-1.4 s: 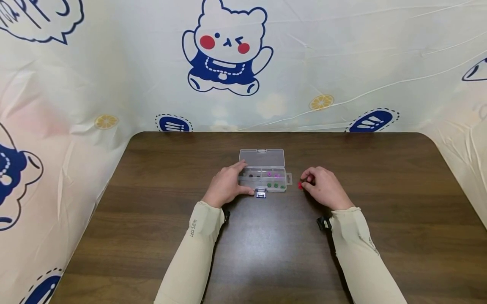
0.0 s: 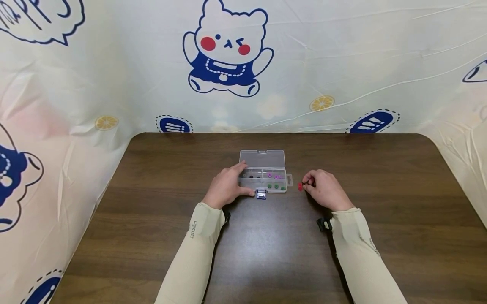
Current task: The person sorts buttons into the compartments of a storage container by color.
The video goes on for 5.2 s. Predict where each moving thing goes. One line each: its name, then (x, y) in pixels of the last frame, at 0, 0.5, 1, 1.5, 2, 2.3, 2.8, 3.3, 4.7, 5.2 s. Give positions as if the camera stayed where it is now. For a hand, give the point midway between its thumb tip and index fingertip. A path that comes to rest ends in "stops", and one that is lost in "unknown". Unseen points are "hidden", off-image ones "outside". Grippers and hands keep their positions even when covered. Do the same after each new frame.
right hand: (298, 185) (299, 186) (298, 185) (298, 185) (296, 184) (295, 183) (290, 180) (285, 178) (266, 177) (260, 175)

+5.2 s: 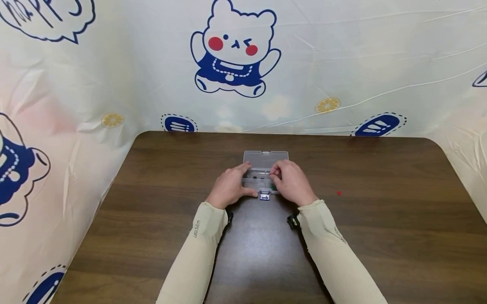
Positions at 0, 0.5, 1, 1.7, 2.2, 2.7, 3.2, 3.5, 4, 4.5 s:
right hand: (265, 176) (260, 175) (257, 173) (255, 172) (256, 172) (259, 171) (267, 172) (274, 172) (283, 173) (295, 178)

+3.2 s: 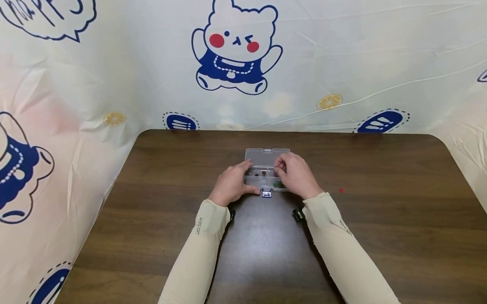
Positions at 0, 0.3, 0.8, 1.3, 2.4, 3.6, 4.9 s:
red button: hidden hidden hidden hidden (306, 185) (306, 185) (296, 189)
right hand: (269, 169) (275, 169) (285, 171) (296, 176) (300, 188) stops

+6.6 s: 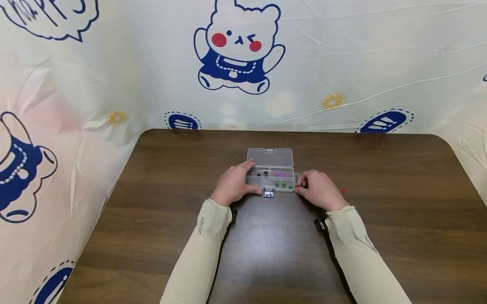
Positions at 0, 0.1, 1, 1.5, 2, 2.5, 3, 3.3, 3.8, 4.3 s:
right hand: (292, 188) (292, 188) (297, 188) (296, 186) (292, 184) (285, 182) (277, 182) (272, 182) (266, 182) (263, 181)

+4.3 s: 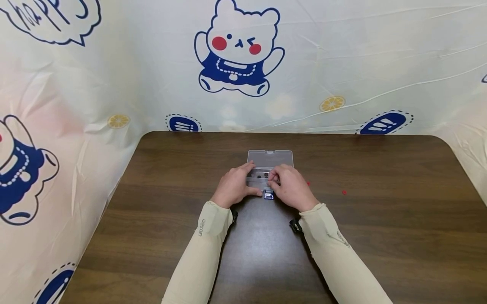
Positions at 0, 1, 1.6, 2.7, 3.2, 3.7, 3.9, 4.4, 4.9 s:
right hand: (263, 183) (261, 182) (262, 180) (275, 180) (280, 179) (286, 177) (290, 176) (295, 176) (301, 178)

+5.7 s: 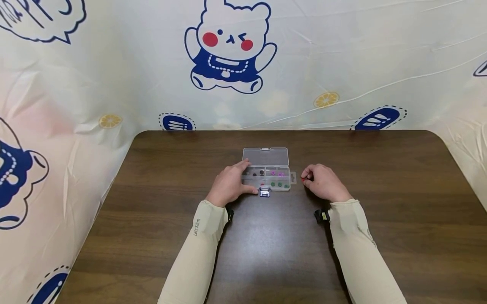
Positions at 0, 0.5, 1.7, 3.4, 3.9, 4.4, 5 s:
right hand: (298, 181) (297, 180) (298, 179) (294, 174) (290, 174) (287, 174) (280, 175)

